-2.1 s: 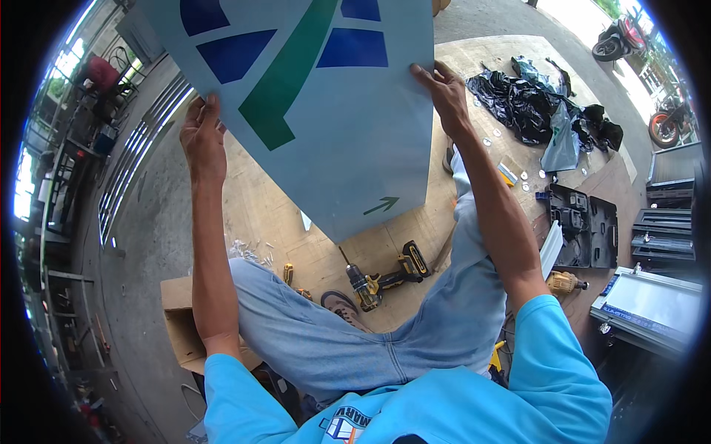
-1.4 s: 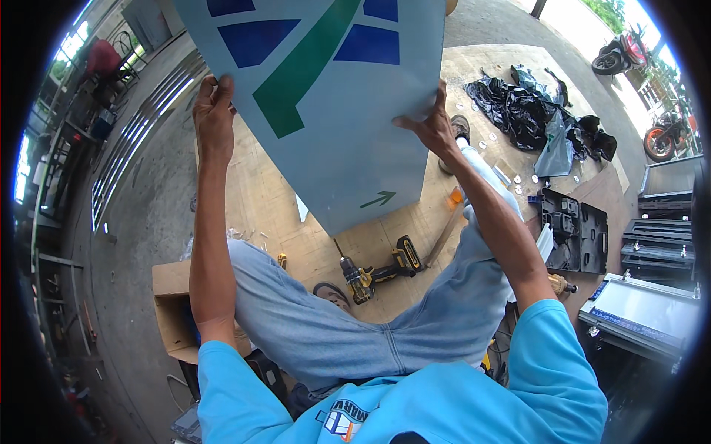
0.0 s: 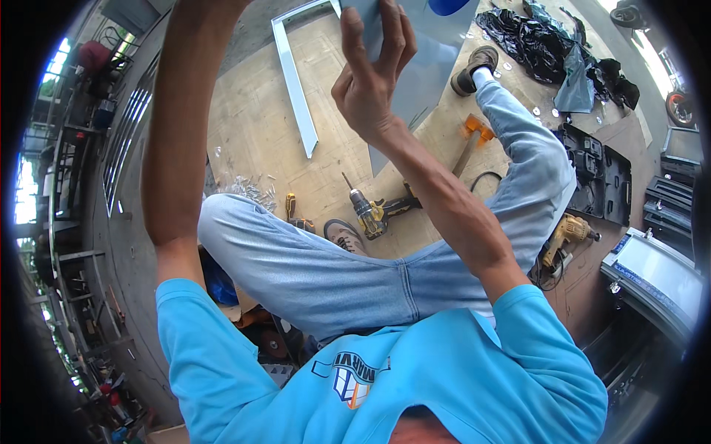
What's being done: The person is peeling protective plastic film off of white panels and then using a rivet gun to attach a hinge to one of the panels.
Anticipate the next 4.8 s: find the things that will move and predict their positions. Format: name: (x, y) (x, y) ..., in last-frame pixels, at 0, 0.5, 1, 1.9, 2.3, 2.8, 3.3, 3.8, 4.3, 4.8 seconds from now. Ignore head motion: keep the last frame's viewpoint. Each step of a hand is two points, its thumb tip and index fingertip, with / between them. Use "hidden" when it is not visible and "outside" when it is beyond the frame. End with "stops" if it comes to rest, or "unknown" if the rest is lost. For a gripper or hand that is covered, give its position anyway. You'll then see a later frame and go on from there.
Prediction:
white rectangular panel: (420, 55) outside outside outside outside outside outside outside outside outside
protective film with logo and black backing: (424, 50) outside outside outside outside outside outside outside outside outside

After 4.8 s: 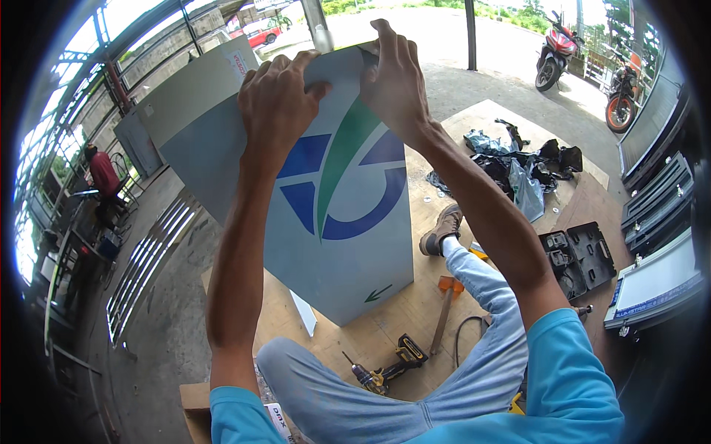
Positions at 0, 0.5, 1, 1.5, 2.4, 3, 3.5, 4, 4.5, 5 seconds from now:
white rectangular panel: (317, 189) (312, 189) (306, 200) (303, 191) (303, 198) (298, 192) (300, 204) (300, 194) (312, 192) (324, 178)
protective film with logo and black backing: (324, 189) (318, 192) (310, 205) (308, 196) (305, 210) (306, 209) (308, 224) (311, 209) (317, 208) (331, 196)
left hand: (328, 87)/(314, 54) (320, 86)/(311, 45) (300, 71)/(306, 47) (252, 83)/(253, 93) (245, 66)/(249, 80) (257, 76)/(258, 91) (221, 78)/(217, 100) (217, 101)/(218, 121) (249, 91)/(233, 102) (341, 71)/(302, 62)
right hand: (369, 66)/(379, 27) (363, 97)/(351, 92) (332, 107)/(328, 59) (309, 71)/(306, 55) (225, 140)/(248, 80) (229, 162)/(246, 129) (211, 168)/(215, 115) (197, 191)/(203, 165) (332, 125)/(352, 87) (341, 92)/(359, 96)

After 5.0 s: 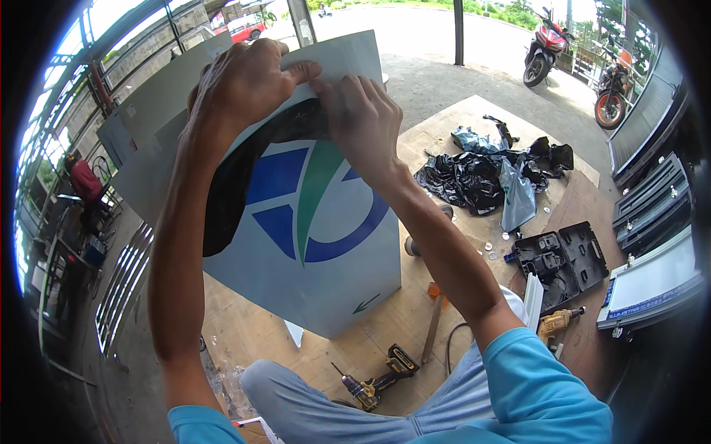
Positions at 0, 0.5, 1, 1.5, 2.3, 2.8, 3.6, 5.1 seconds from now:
white rectangular panel: (300, 194) (283, 217) (275, 214) (268, 205) (277, 199) (281, 208) (278, 200) (283, 196)
protective film with logo and black backing: (309, 216) (294, 241) (282, 250) (285, 246) (300, 237) (303, 245) (308, 236) (300, 245)
left hand: (316, 68)/(272, 59) (318, 68)/(282, 70) (309, 54)/(289, 66) (310, 61)/(287, 82) (320, 65)/(278, 66) (318, 63)/(280, 71) (320, 68)/(285, 65) (303, 68)/(268, 65)
right hand: (317, 93)/(338, 97) (333, 193)/(344, 187) (218, 163)/(217, 142) (256, 228)/(272, 225) (348, 171)/(358, 182) (227, 266)/(209, 246) (237, 277)/(245, 275) (343, 234)/(345, 187)

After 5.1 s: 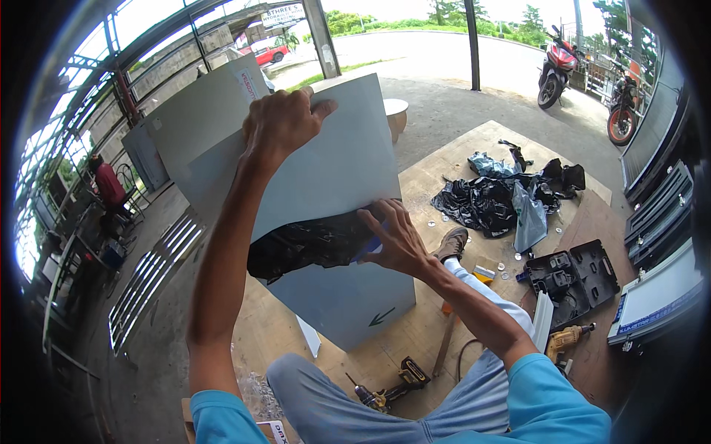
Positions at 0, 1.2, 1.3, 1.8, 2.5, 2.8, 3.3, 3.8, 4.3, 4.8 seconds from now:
protective film with logo and black backing: (328, 255) (328, 258) (324, 256) (323, 261) (325, 259) (326, 274) (329, 278) (321, 276) stops
left hand: (336, 104)/(306, 99) (338, 104)/(306, 98) (337, 103)/(306, 96) (329, 105)/(300, 100) (326, 103)/(299, 102) (331, 102)/(302, 98) (333, 105)/(309, 102) (321, 103)/(290, 96) (329, 102)/(297, 97) (331, 102)/(298, 98)
right hand: (366, 248)/(369, 207) (368, 268)/(371, 224) (365, 261)/(369, 220) (365, 268)/(360, 247) (289, 262)/(276, 225) (298, 289)/(288, 279) (362, 281)/(371, 236) (366, 273)/(358, 251) (355, 288)/(357, 255) (302, 292)/(305, 252)

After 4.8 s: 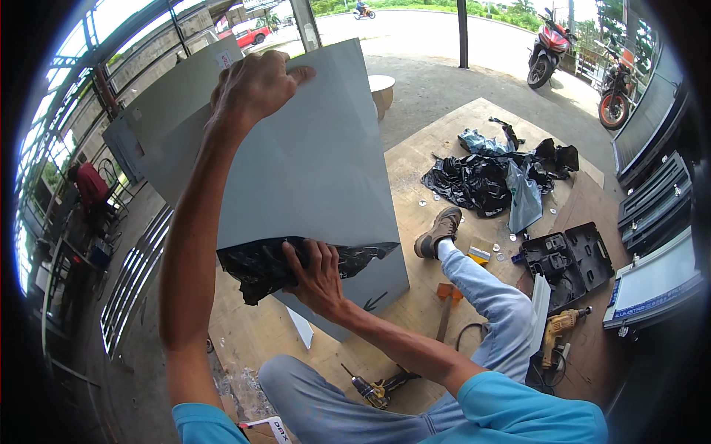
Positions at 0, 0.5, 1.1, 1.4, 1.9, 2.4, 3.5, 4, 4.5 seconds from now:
white rectangular panel: (300, 194) (305, 189) (310, 193) (301, 201) (311, 212) (306, 213) (248, 373) (274, 343) (274, 345)
protective film with logo and black backing: (306, 270) (316, 275) (337, 279) (337, 286) (389, 295) (398, 262) (264, 230) (252, 292) (252, 297)
left hand: (315, 71)/(277, 69) (309, 66)/(276, 63) (309, 63)/(275, 63) (292, 65)/(261, 47) (325, 59)/(283, 47) (313, 62)/(271, 43) (286, 437)/(270, 436) (349, 408)/(330, 403) (356, 399)/(311, 389)
right hand: (289, 286)/(289, 243) (301, 286)/(290, 273) (251, 288)/(241, 252) (278, 320)/(272, 312) (378, 359)/(367, 349) (420, 223)/(416, 216) (250, 200)/(249, 200) (245, 283)/(248, 284) (243, 288)/(246, 289)

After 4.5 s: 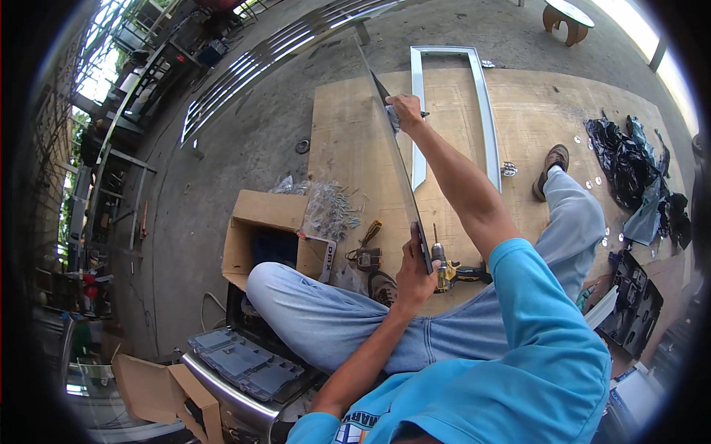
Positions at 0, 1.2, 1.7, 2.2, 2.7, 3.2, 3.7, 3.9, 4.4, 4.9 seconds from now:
white rectangular panel: (400, 161) (381, 196) (390, 189) (379, 185) (368, 178) (367, 167) (367, 166) (364, 168) (361, 171) (365, 166)
protective film with logo and black backing: (390, 111) (377, 161) (406, 170) (396, 173) (379, 157) (375, 151) (384, 138) (381, 136) (375, 153) (373, 147)
left hand: (438, 264)/(410, 226) (367, 138)/(336, 141) (377, 127)/(364, 123) (371, 145)/(364, 149) (357, 141)/(352, 154) (360, 143)/(351, 145) (351, 115)/(353, 116) (346, 105)/(344, 111) (343, 115)/(337, 125) (345, 113)/(344, 123)
right hand: (386, 99)/(388, 101) (381, 151)/(372, 147) (392, 133)/(390, 137) (386, 140)/(386, 158) (376, 134)/(379, 148) (396, 115)/(393, 129) (347, 94)/(351, 108) (338, 98)/(344, 119) (353, 104)/(358, 120) (341, 73)/(344, 88)

